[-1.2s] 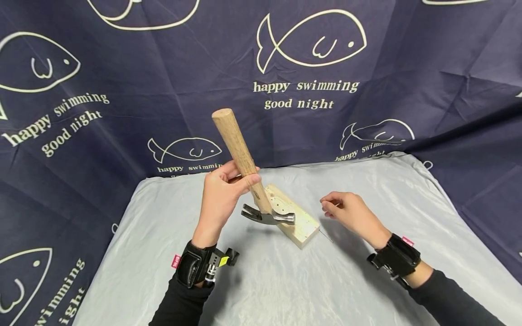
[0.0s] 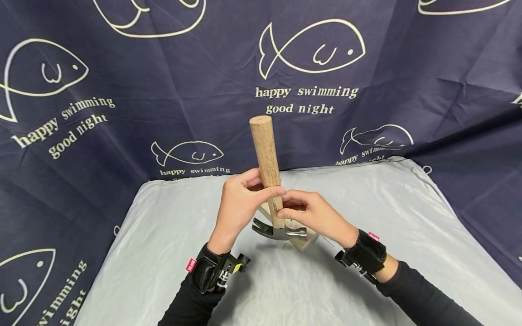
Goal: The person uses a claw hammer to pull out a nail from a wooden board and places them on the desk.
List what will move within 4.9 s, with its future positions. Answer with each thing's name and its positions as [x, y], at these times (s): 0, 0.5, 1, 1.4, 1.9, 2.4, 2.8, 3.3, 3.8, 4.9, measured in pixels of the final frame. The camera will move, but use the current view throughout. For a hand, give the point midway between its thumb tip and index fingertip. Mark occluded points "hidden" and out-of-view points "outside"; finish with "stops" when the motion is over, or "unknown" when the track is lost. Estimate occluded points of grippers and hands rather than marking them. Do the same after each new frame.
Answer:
claw hammer with wooden handle: [271, 180] [274, 180] [277, 181] [278, 183] [279, 183] [291, 183] [299, 188] [320, 195] [330, 207] [342, 233]
left hand: [278, 181] [282, 181] [285, 182] [285, 184] [282, 184] [268, 173] [262, 180] [255, 197] [253, 202] [249, 206]
right hand: [274, 211] [272, 207] [273, 209] [275, 213] [276, 211] [284, 209] [294, 213] [315, 216] [328, 225] [340, 242]

